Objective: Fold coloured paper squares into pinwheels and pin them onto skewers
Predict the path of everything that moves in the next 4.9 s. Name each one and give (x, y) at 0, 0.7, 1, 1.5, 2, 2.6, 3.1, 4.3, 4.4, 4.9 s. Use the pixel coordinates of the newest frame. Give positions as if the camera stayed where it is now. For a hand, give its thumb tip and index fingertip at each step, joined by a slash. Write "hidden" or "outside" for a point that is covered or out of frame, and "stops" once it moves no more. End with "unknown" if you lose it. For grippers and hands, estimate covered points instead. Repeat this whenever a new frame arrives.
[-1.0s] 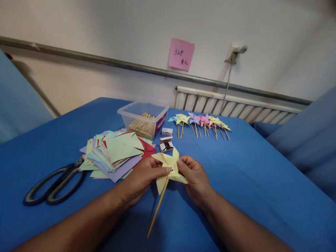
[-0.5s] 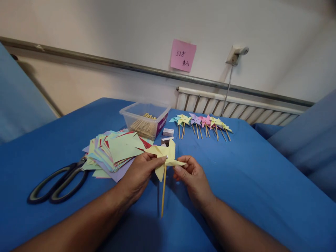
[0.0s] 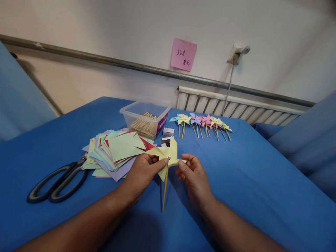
yellow paper pinwheel on a skewer: (168, 160) (169, 163) (170, 163) (170, 163) (167, 159) (159, 154) (162, 152) (158, 147) (156, 146) (194, 123)
left hand: (172, 160)/(172, 159) (175, 164)/(177, 159) (176, 165)/(178, 160) (175, 165)/(178, 158) (172, 160)/(173, 155) (165, 154)/(166, 154) (164, 154)/(164, 158) (161, 150)/(156, 153) (160, 149)/(155, 153) (161, 147)/(161, 142)
right hand: (180, 161)/(183, 157) (175, 166)/(174, 167) (174, 167)/(173, 169) (176, 168)/(177, 169) (179, 162)/(182, 162) (163, 176)/(168, 181) (162, 176)/(167, 181) (161, 178)/(165, 178) (159, 178)/(165, 178) (188, 151)/(189, 157)

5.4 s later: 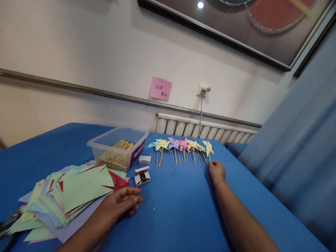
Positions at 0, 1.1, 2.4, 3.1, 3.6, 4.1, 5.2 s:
light green paper square: (88, 187) (88, 187) (93, 188) (85, 180) (138, 197) (147, 202) (144, 201)
left hand: (143, 194)/(141, 193) (146, 198)/(143, 197) (95, 203)/(104, 185) (91, 184)/(94, 184) (134, 191)/(134, 186) (142, 197)/(137, 202) (143, 201)/(149, 196)
right hand: (210, 162)/(209, 164) (208, 159)/(208, 161) (148, 208)/(148, 208) (147, 217)/(146, 216) (145, 215)/(145, 197) (153, 200)/(151, 195) (152, 201)/(148, 216)

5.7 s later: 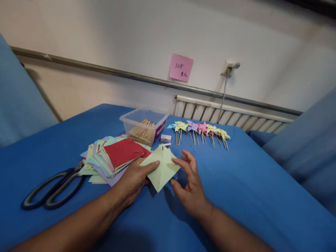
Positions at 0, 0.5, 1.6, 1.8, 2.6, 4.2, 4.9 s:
light green paper square: (162, 166) (164, 170) (165, 172) (166, 172) (166, 171) (169, 182) (172, 176)
left hand: (162, 161)/(163, 157) (166, 167)/(168, 164) (170, 174)/(172, 163) (170, 174)/(172, 164) (170, 173)/(172, 162) (171, 182)/(171, 174) (175, 176)/(174, 181)
right hand: (173, 180)/(174, 161) (171, 179)/(173, 182) (173, 178)/(175, 182) (173, 178)/(175, 182) (173, 178)/(174, 183) (168, 180)/(173, 174) (172, 173)/(177, 169)

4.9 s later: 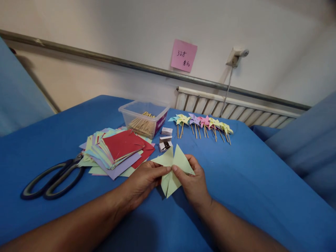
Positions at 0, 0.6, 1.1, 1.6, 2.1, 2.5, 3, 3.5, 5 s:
light green paper square: (173, 169) (159, 155) (166, 161) (168, 162) (168, 162) (169, 162) (167, 163) (169, 178) (174, 167)
left hand: (175, 169)/(175, 173) (161, 156)/(164, 151) (168, 160)/(170, 163) (170, 163)/(170, 162) (172, 164)/(170, 161) (171, 164)/(171, 161) (170, 164)/(170, 162) (170, 180)/(174, 180) (175, 166)/(176, 169)
right hand: (173, 166)/(178, 162) (171, 177)/(171, 158) unknown

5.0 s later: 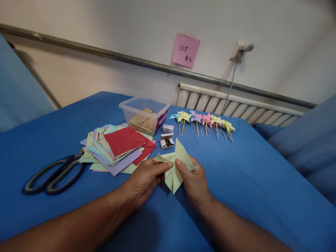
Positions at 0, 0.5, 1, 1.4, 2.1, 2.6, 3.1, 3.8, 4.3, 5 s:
light green paper square: (175, 165) (162, 154) (167, 159) (170, 161) (170, 161) (169, 164) (170, 177) (177, 164) (169, 163) (168, 162)
left hand: (177, 163)/(177, 166) (163, 153)/(165, 151) (168, 158)/(171, 157) (171, 161)/(170, 165) (172, 162)/(170, 166) (170, 164)/(172, 165) (172, 177)/(169, 178) (177, 166)/(177, 168) (171, 161)/(174, 157) unknown
right hand: (177, 160)/(175, 158) (174, 171)/(177, 166) (171, 169)/(172, 172) (174, 164)/(177, 170) (173, 163)/(177, 171) (180, 161)/(183, 155) (169, 173)/(176, 175) (180, 159)/(181, 162) (180, 162)/(178, 159) (172, 168)/(174, 174)

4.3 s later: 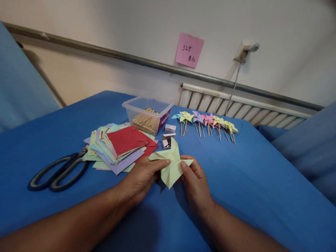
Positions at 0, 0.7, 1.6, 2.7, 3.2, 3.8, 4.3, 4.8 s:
light green paper square: (172, 162) (171, 162) (173, 164) (174, 168) (174, 167) (156, 146) stops
right hand: (182, 162)/(180, 159) (174, 168)/(176, 174) (174, 165)/(179, 173) (176, 166)/(179, 162) (176, 165)/(179, 161) (170, 146)/(167, 142) (170, 144)/(168, 145) (169, 143)/(168, 145)

